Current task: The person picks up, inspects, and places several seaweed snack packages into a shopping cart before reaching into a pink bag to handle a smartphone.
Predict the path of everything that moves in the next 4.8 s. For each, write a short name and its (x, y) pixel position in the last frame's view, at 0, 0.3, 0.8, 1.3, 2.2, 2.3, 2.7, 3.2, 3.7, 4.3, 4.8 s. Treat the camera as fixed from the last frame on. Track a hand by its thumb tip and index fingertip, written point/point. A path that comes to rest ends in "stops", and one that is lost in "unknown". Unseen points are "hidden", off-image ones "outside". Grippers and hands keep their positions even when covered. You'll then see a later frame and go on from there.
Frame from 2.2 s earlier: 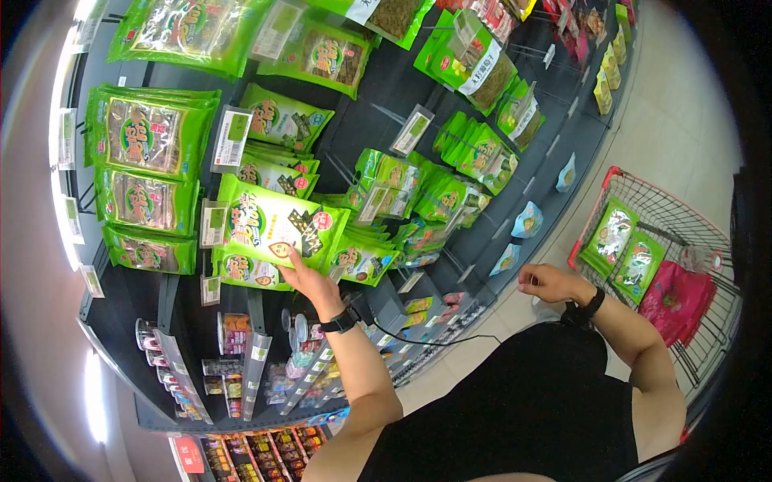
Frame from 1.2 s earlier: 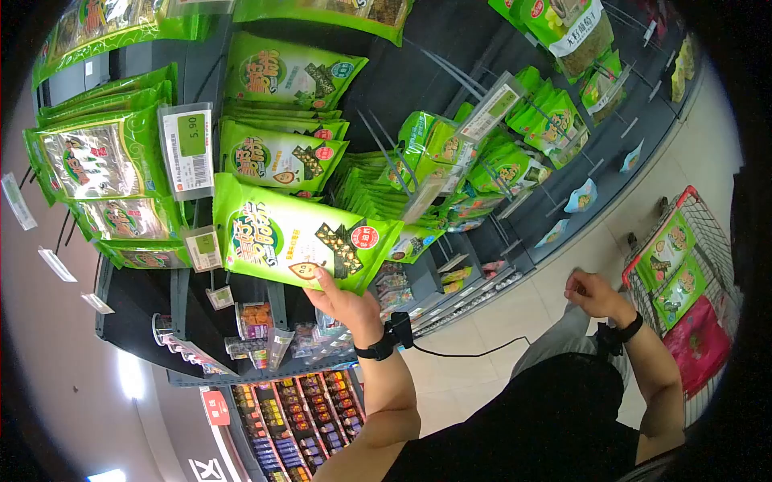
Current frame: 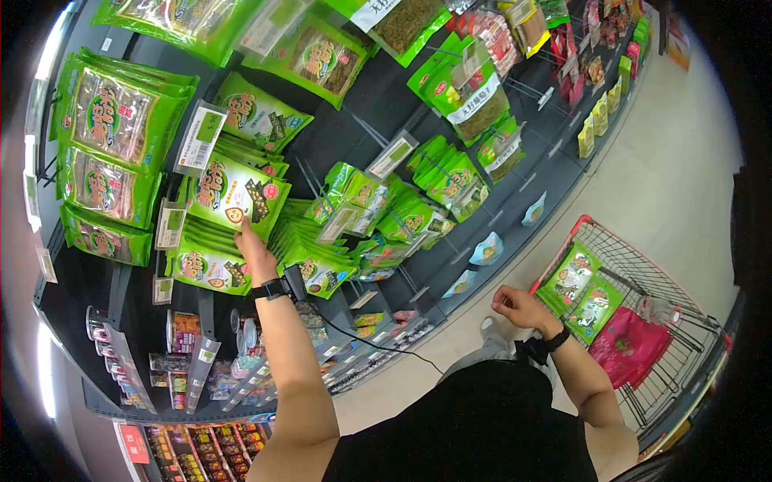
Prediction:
green sesame seaweed snack pack: (594, 308) (594, 308) (594, 308) (593, 308) (598, 303) (602, 302) (577, 299) (483, 274) (417, 269) (383, 266) (366, 202)
left hand: (244, 216)/(244, 218) (255, 217)/(233, 224) (468, 351)/(477, 321) (536, 381)/(543, 356) (550, 355)/(559, 336) (549, 359)/(559, 339) (543, 358)/(544, 313) (487, 363)/(496, 336) (421, 346)/(419, 324) (390, 338)/(385, 319) (374, 334)/(365, 312)
right hand: (492, 307)/(497, 306) (510, 315)/(514, 312) (548, 304)/(547, 305) (576, 316)/(579, 321) (602, 306)/(605, 306) (609, 311)/(617, 300) (590, 309)/(586, 294) (479, 294)/(450, 303) (414, 296)/(394, 308) (376, 290)/(367, 302) (363, 206)/(374, 206)

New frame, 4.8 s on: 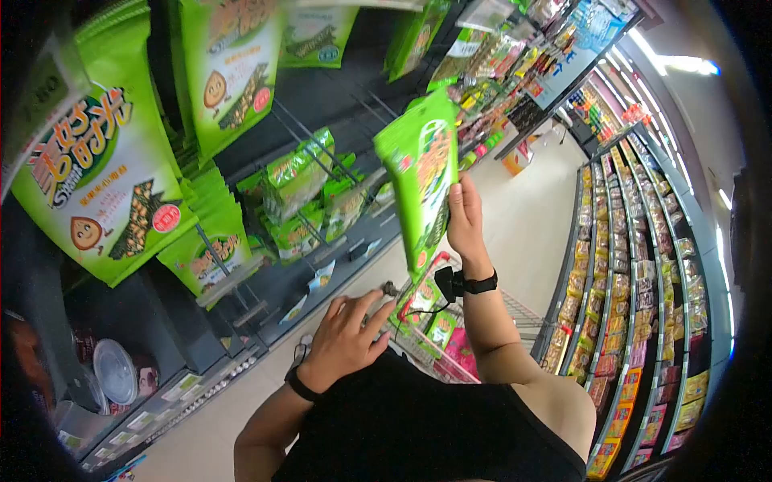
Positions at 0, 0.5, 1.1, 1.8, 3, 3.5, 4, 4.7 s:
green sesame seaweed snack pack: (425, 178) (431, 89) (431, 82) (363, 42) (323, 22) stops
green sesame seaweed snack pack: hidden hidden hidden hidden (511, 315) (448, 327) (432, 331) (424, 323)
left hand: (386, 333)/(391, 304) (376, 330)/(376, 310) (369, 327)/(369, 311) (359, 345)/(356, 329) (452, 361)/(452, 349) (491, 359)/(478, 354) (493, 365)/(485, 358) (499, 376)/(483, 366)
right hand: (452, 180)/(440, 184) (451, 110)/(443, 101) (448, 93)/(443, 83) (401, 53)/(402, 65) (504, 297)/(500, 286) (450, 328)/(446, 333) (431, 339)/(441, 345) (426, 332)/(427, 337)

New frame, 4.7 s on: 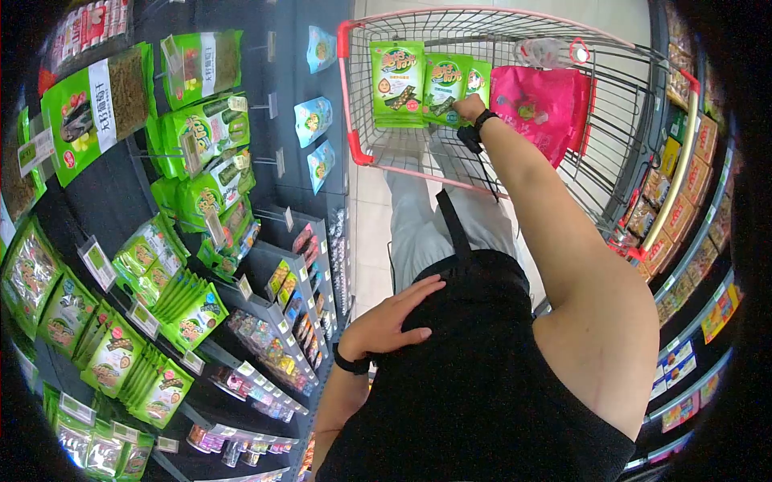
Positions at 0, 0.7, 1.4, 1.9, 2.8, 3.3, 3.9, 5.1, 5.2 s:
green sesame seaweed snack pack: (445, 89) (489, 72) (181, 337) (145, 365) (102, 357) (83, 366) (80, 345) (70, 322) (70, 322)
left hand: (431, 337)/(442, 281) (399, 352)/(412, 294) (329, 355)/(332, 311) (295, 339)/(295, 303) (270, 328)/(269, 298) (263, 327)/(263, 297) (260, 325)/(258, 296) (324, 313)/(322, 287) (336, 310)/(335, 282)
right hand: (453, 102)/(461, 106) (482, 79)/(449, 94) (177, 316)/(225, 338) (143, 341)/(187, 348) (86, 346)/(79, 324) (68, 356)/(58, 335) (61, 336)/(56, 312) (234, 165)/(246, 146) (337, 109)/(347, 102)

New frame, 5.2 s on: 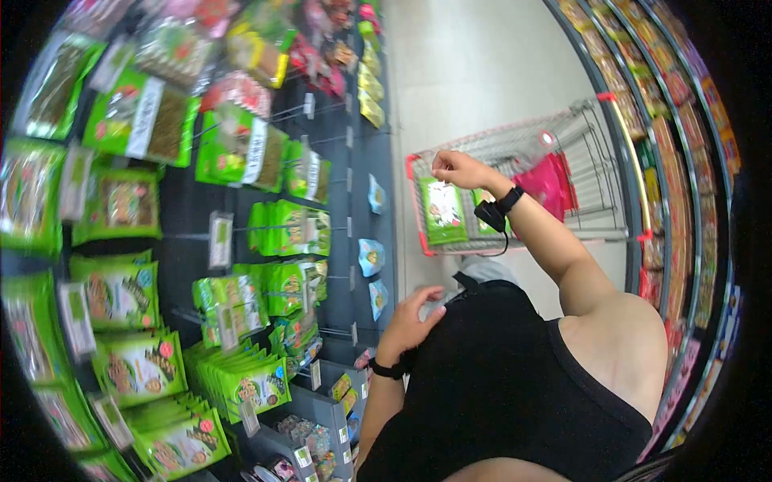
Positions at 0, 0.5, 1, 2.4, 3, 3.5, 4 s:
green sesame seaweed snack pack: (482, 213) (491, 201) (489, 203) (482, 184) (438, 220) (415, 253) (395, 265)
left hand: (444, 310)/(440, 289) (433, 244)/(449, 244) (455, 259)/(465, 262) (475, 249)/(473, 250) (440, 247)/(424, 238) (423, 278)/(404, 267) (403, 291)/(385, 281)
right hand: (433, 173)/(436, 173) (496, 210)/(500, 216) (493, 221)/(503, 216) (492, 182)/(484, 186) (441, 199)/(442, 256) (413, 239)/(432, 301) (390, 253)/(418, 315)

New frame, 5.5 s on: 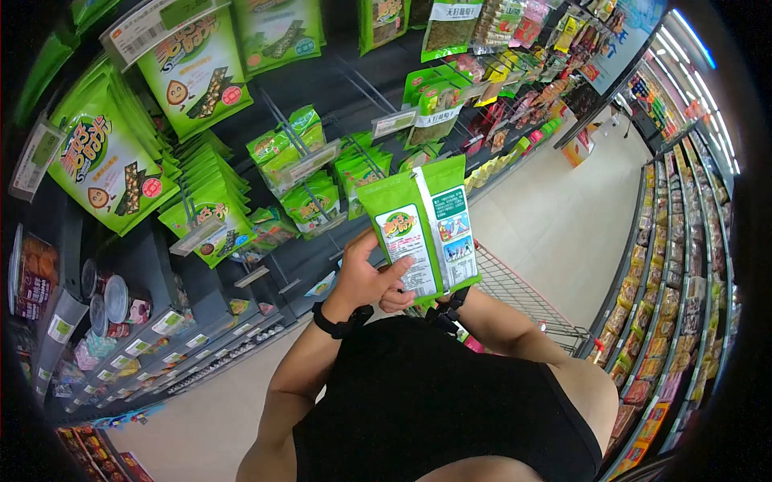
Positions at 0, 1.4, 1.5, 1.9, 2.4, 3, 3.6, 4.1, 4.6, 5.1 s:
green sesame seaweed snack pack: (422, 231) (370, 97) (364, 81) (346, 46) (348, 39) (349, 39) (353, 45) stops
left hand: (410, 258)/(403, 234) (359, 272)/(354, 266) (357, 274)/(352, 267) (343, 278)/(340, 268) unknown
right hand: (426, 227)/(404, 289) (406, 105)/(395, 91) (398, 92)/(388, 81) (380, 59)/(373, 46) (382, 45)/(374, 37) (386, 44)/(378, 39) (393, 47)/(386, 40) (392, 48)/(384, 43) (394, 47)/(388, 41) (392, 44)/(387, 37)

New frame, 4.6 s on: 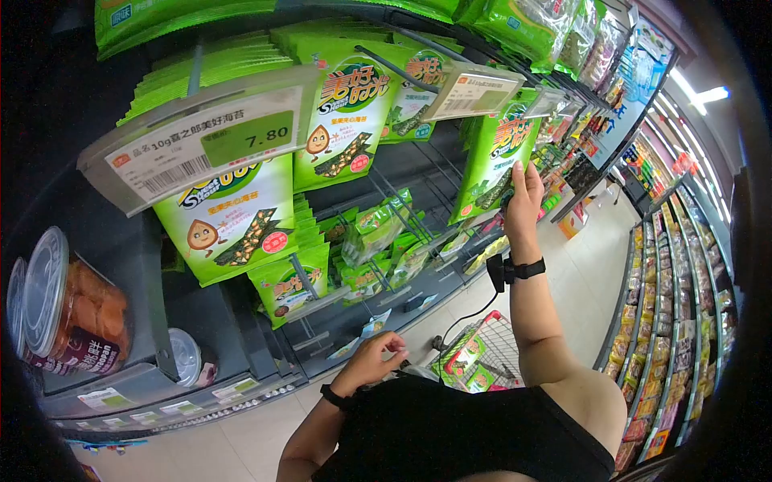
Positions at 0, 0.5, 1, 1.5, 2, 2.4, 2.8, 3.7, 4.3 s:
green sesame seaweed snack pack: (497, 157) (496, 157) (509, 166) (488, 156) (420, 112) stops
left hand: (407, 354)/(402, 346) (401, 356)/(396, 348) (399, 354)/(394, 347) (402, 356)/(398, 349) (400, 357)/(397, 350) (448, 379)/(446, 372) (491, 396)/(490, 391) (457, 407)/(456, 410) (448, 418)/(447, 422)
right hand: (518, 163)/(507, 153) (517, 160)/(508, 149) (513, 159)/(501, 154) (503, 143)/(496, 141) (444, 103)/(453, 107) (498, 280)/(492, 272) (500, 379)/(495, 377) (471, 392)/(470, 398) (464, 388)/(461, 390)

